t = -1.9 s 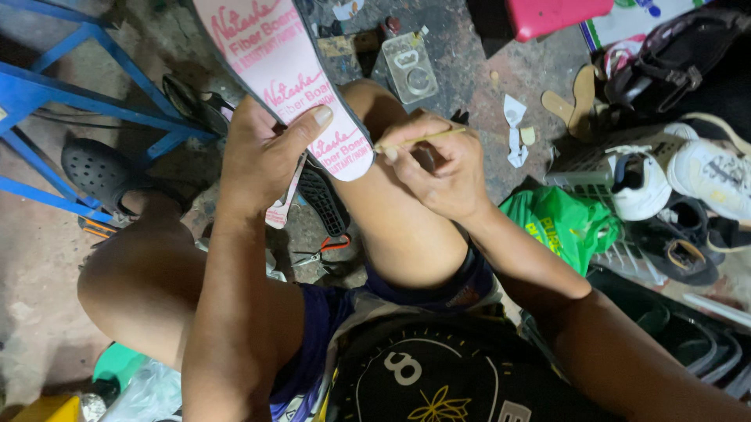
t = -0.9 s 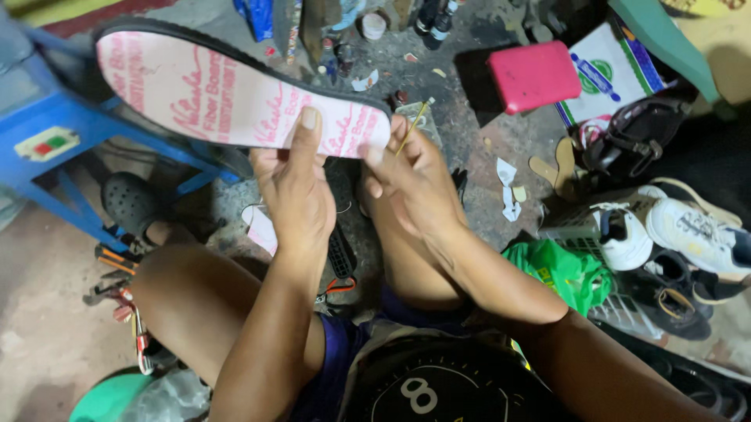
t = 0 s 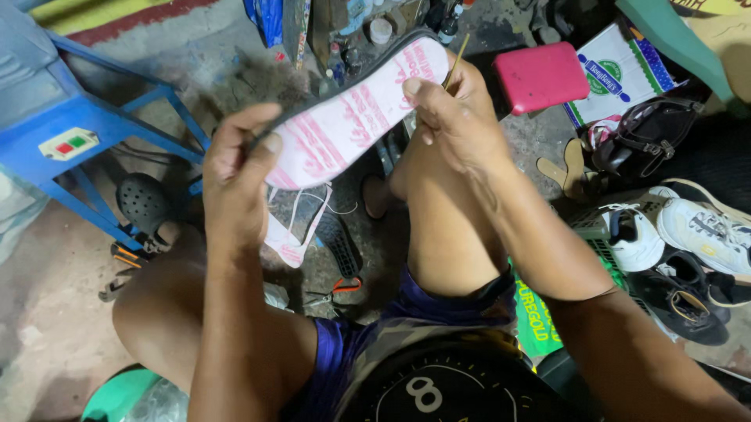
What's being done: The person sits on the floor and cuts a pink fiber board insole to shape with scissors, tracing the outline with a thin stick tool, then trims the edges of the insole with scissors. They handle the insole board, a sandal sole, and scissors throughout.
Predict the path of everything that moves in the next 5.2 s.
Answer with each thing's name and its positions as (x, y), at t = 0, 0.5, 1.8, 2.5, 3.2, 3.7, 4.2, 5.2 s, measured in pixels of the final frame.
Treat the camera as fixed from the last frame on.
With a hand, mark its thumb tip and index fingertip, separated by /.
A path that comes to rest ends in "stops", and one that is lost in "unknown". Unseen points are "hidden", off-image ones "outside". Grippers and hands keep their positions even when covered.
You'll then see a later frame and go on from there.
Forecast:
pink fiber board insole: (356, 115) (361, 183) (361, 149) (385, 157) stops
black sandal sole: (352, 110) (357, 182) (359, 149) (383, 157) stops
thin yellowish marking stick: (455, 62) (400, 102) (452, 123) (461, 158) (458, 162) (457, 157) (463, 179) (456, 163)
left hand: (278, 140)/(272, 110) (369, 185)/(367, 169) (360, 135)/(367, 131) (388, 150)/(391, 147) stops
right hand: (413, 86)/(414, 82) (371, 144)/(371, 135) (456, 98)/(417, 133) (438, 170)/(433, 164) (435, 173)/(432, 166) (434, 170)/(430, 164) (437, 188)/(434, 180) (428, 172)/(425, 166)

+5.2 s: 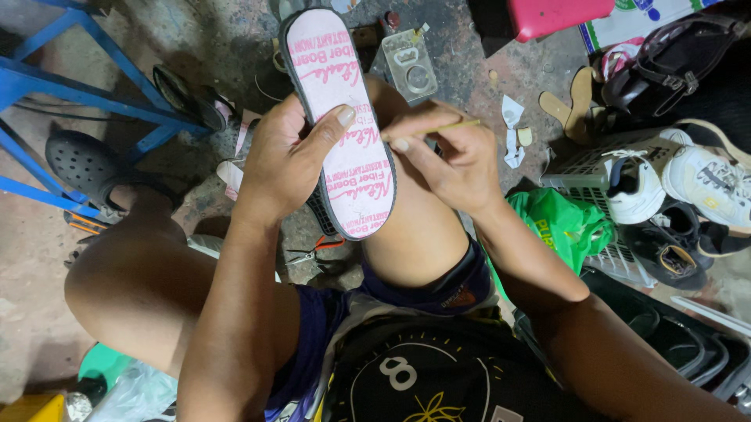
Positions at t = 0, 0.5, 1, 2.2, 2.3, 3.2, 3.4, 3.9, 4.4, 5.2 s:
pink fiber board insole: (343, 124) (342, 125) (343, 128) (347, 148) (345, 146) (343, 146) (344, 146) (345, 146) (347, 146) (347, 152)
black sandal sole: (339, 124) (339, 125) (340, 128) (343, 148) (342, 146) (340, 146) (340, 146) (341, 146) (343, 146) (343, 152)
thin yellowish marking stick: (434, 130) (431, 137) (426, 121) (428, 128) (424, 132) (423, 138) (421, 126) (422, 128) (421, 109) (434, 77)
left hand: (346, 116)/(350, 103) (346, 115)/(350, 102) (347, 119)/(351, 105) (349, 140)/(352, 126) (349, 140)/(353, 126) (349, 137)/(352, 121) (348, 136)/(351, 119) (349, 137)/(353, 122) (351, 141)/(353, 122) (351, 148)/(354, 133)
right hand: (398, 142)/(393, 135) (401, 142)/(392, 136) (390, 128)/(385, 122) (396, 134)/(391, 126) (392, 138)/(387, 130) (392, 142)/(387, 134) (389, 132)/(385, 125) (387, 127)/(382, 121) (386, 111)/(382, 106) (398, 92)/(398, 80)

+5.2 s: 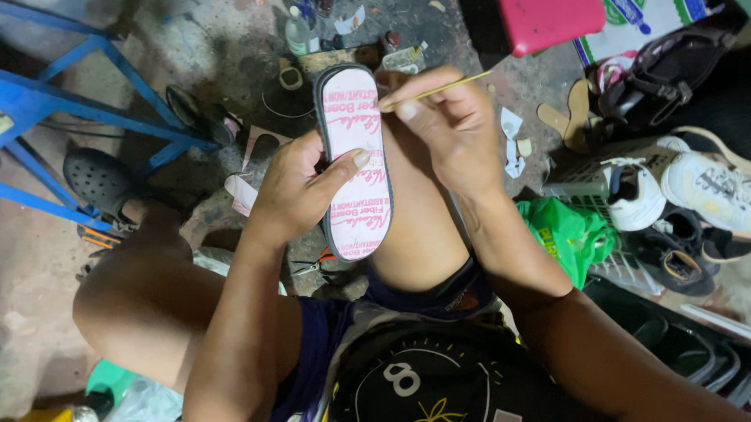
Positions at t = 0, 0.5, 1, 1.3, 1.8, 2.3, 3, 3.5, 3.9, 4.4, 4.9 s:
pink fiber board insole: (356, 162) (355, 161) (354, 170) (353, 172) (352, 174) (355, 174) (353, 179) (352, 185) (349, 193) (344, 204) (338, 205)
black sandal sole: (352, 162) (351, 161) (349, 170) (349, 172) (348, 174) (351, 174) (349, 179) (348, 185) (344, 193) (340, 204) (335, 205)
thin yellowish marking stick: (437, 90) (419, 111) (425, 109) (426, 132) (422, 130) (425, 124) (426, 124) (429, 118) (429, 125) stops
left hand: (359, 158)/(362, 144) (362, 156)/(363, 139) (346, 124)/(343, 107) (346, 129)/(342, 109) (344, 130)/(340, 108) (347, 132)/(346, 109) (353, 137)/(348, 114) (353, 142)/(350, 116) (353, 149)/(349, 119) (354, 162)/(353, 131) (355, 165)/(355, 138)
right hand: (403, 104)/(403, 94) (385, 123)/(379, 112) (388, 120)/(385, 113) (395, 144)/(391, 134) (389, 139)/(384, 131) (393, 131)/(388, 126) (392, 127)/(387, 120) (395, 120)/(391, 116) (396, 128)/(391, 122) (397, 133)/(393, 129) (394, 135)/(389, 129)

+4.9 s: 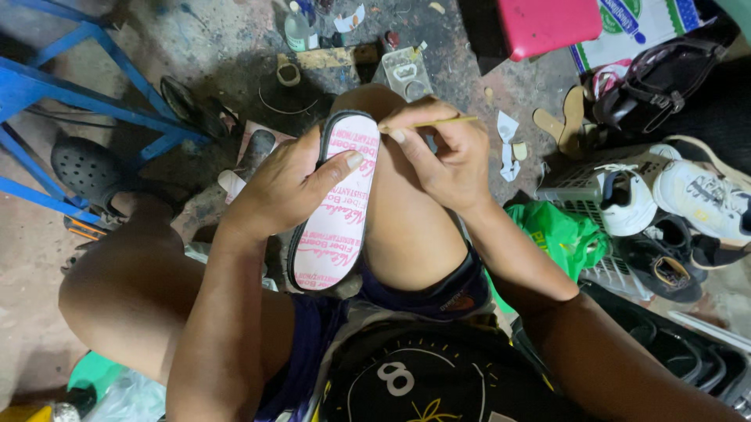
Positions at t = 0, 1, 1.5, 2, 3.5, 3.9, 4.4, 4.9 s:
pink fiber board insole: (337, 199) (331, 211) (299, 222) (304, 221) stops
black sandal sole: (333, 199) (328, 207) (292, 215) (298, 215) (294, 219) (292, 219) (293, 219) (299, 218)
thin yellowish marking stick: (429, 123) (428, 103) (433, 145) (429, 160) (406, 136) (397, 130) (408, 140) (423, 163)
left hand: (355, 159)/(355, 132) (349, 170)/(354, 151) (348, 178)/(337, 168) (343, 184)/(336, 178) (342, 187)/(335, 177) (342, 187)/(331, 180) (342, 187)/(333, 180) (344, 189)/(342, 179)
right hand: (395, 129)/(390, 124) (395, 118)/(392, 112) (404, 155)/(402, 150) (397, 168)/(393, 158) (378, 148)/(370, 143) (370, 146)/(361, 141) (381, 153)/(374, 147) (399, 175)/(392, 167)

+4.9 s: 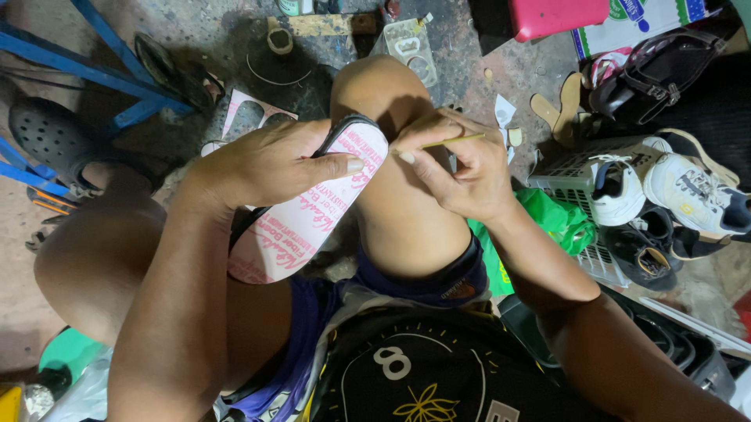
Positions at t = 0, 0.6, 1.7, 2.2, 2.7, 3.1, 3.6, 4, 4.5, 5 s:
pink fiber board insole: (307, 204) (277, 145) (296, 141) (334, 118) (209, 130) (34, 159) outside outside (2, 103) (41, 110)
black sandal sole: (303, 198) (271, 145) (265, 150) (222, 203) stops
thin yellowish marking stick: (439, 143) (400, 62) (347, 51) (385, 48) hidden hidden hidden hidden hidden hidden
scissors with orange and black handles: hidden (299, 247) (299, 247) (299, 247) (299, 247) (299, 247) (299, 247) (298, 238) (296, 226) (294, 212)
left hand: (352, 167)/(347, 157) (273, 77)/(282, 46) (206, 98)/(243, 91) (193, 105)/(200, 102) (169, 76)/(151, 99) outside outside outside outside outside
right hand: (412, 156)/(405, 146) (402, 62)/(360, 79) (301, 69)/(314, 66) (342, 59)/(349, 55) (278, 19)/(267, 62) (235, 168)/(239, 167) (270, 235)/(277, 229) (271, 267)/(276, 259) (264, 271)/(266, 258) (236, 223)/(223, 209)

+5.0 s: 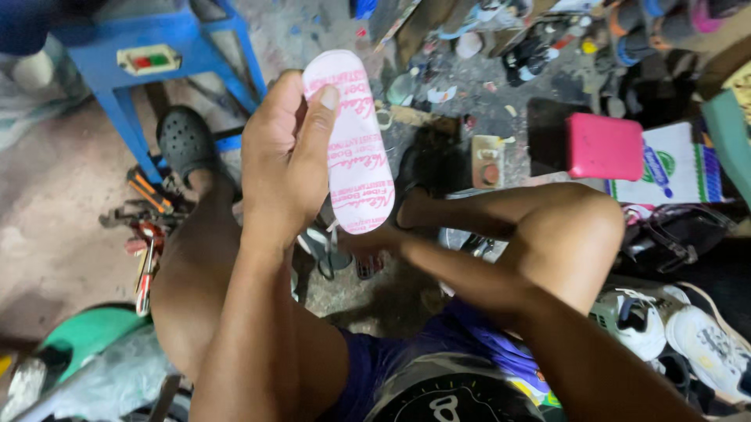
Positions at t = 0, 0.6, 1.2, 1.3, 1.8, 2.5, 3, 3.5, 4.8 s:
pink fiber board insole: (352, 143) (393, 125) (392, 92) (389, 87) (375, 97) (416, 74) (432, 99) (435, 100) (438, 117)
scissors with orange and black handles: (368, 260) (455, 105) (406, 113) (398, 108) (395, 121) (451, 56) (455, 81) (456, 86) (460, 97)
left hand: (329, 93)/(324, 115) (368, 73)/(392, 46) (389, 50)/(401, 58) (367, 39)/(381, 44) (368, 36)/(381, 36) (410, 33)/outside (435, 21)/(425, 12) (437, 33)/(425, 16) (445, 53)/(430, 30)
right hand: (323, 255)/(311, 239) (448, 90)/(439, 71) (439, 92)/(422, 116) (456, 76)/(430, 110) (424, 147)/(400, 140) (439, 100)/(443, 87) (477, 114)/(439, 100) (482, 117)/(440, 99) (485, 128)/(446, 102)

